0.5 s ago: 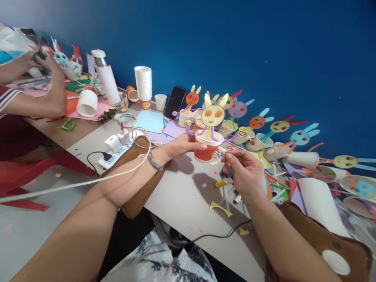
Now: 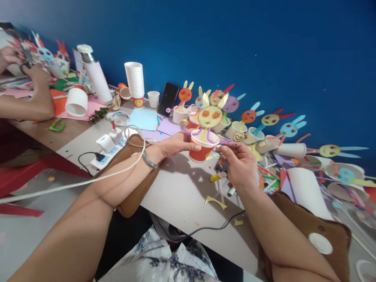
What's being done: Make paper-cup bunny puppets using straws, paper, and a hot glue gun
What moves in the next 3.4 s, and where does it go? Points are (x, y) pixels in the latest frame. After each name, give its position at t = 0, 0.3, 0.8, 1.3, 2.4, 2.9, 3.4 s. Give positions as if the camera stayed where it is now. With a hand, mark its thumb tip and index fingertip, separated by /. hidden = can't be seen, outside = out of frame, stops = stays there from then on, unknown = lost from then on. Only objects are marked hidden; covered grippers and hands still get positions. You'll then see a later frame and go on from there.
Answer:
red paper-cup puppet with yellow bunny: (204, 142) (205, 144) (205, 144) (201, 135) (209, 140) stops
left hand: (205, 149)/(211, 141) (205, 151)/(213, 143) (204, 153)/(213, 144) (203, 145)/(209, 132) (202, 137)/(198, 133) (200, 135)/(196, 136) (199, 134)/(196, 135)
right hand: (220, 145)/(224, 147) (220, 145)/(223, 150) (220, 145)/(220, 151) (215, 148)/(217, 149) (213, 152)/(210, 152) stops

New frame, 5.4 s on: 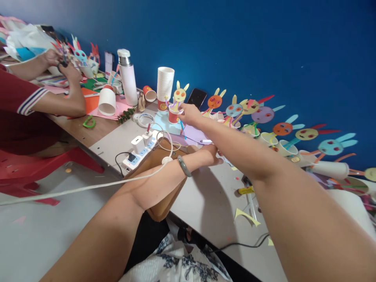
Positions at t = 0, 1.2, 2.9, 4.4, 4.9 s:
black smartphone: (196, 99) (196, 99) (217, 218) (190, 211) (197, 204)
right hand: (179, 116)/(177, 111) (196, 85)/(201, 88) (227, 205)/(219, 199) (192, 245)/(198, 233) (196, 232)/(210, 211)

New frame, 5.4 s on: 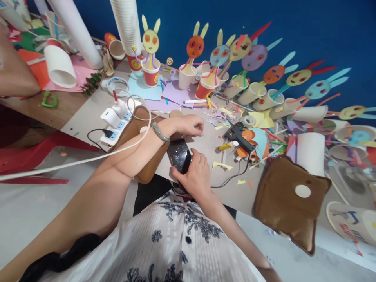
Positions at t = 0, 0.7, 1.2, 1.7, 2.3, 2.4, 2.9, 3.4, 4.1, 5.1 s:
left hand: (199, 136)/(200, 135) (199, 135)/(200, 135) (199, 134)/(200, 134) (201, 129)/(203, 129) (208, 115)/(203, 118) (211, 113)/(202, 118) (214, 114)/(202, 120) (212, 115)/(202, 121) stops
right hand: (175, 165)/(189, 149) (172, 164)/(194, 145) (179, 192)/(182, 174) (183, 185)/(195, 163) (186, 192)/(185, 188) (184, 194)/(183, 191) (174, 196)/(176, 186) (161, 205)/(167, 183) (174, 202)/(180, 187) (189, 190)/(191, 185)

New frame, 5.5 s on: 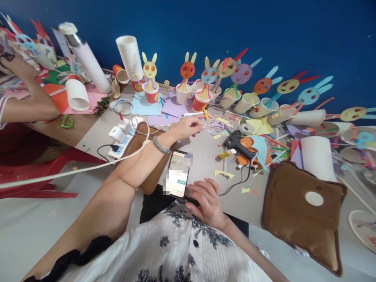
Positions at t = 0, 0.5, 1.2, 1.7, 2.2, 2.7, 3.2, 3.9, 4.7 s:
right hand: (187, 200)/(190, 198) (182, 203)/(188, 202) (181, 209)/(186, 200) (180, 210)/(185, 203) (178, 200)/(184, 191) (178, 196)/(186, 186) (177, 187)/(186, 177) (174, 187)/(185, 175) (181, 199)/(190, 190)

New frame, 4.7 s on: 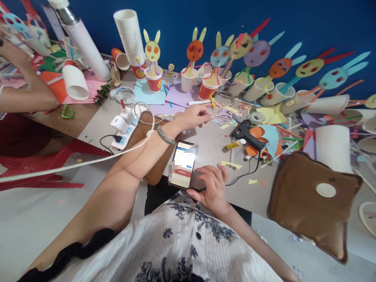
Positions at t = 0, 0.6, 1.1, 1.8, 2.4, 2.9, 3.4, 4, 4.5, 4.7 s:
left hand: (214, 116)/(205, 120) (213, 116)/(205, 120) (215, 116)/(205, 120) (212, 116)/(206, 120) (213, 117)/(206, 121) (213, 117)/(206, 121) (214, 117)/(206, 121) (213, 117)/(206, 121) (210, 124)/(207, 122) (206, 125)/(207, 121)
right hand: (188, 190)/(196, 181) (186, 194)/(193, 184) (186, 194)/(192, 185) (186, 195)/(192, 186) stops

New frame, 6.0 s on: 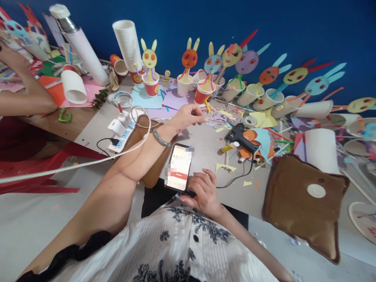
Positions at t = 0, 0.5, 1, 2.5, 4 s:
left hand: (208, 120)/(200, 117) (201, 109)/(206, 104) (200, 112)/(206, 105) (203, 116)/(203, 109) (207, 108)/(203, 108)

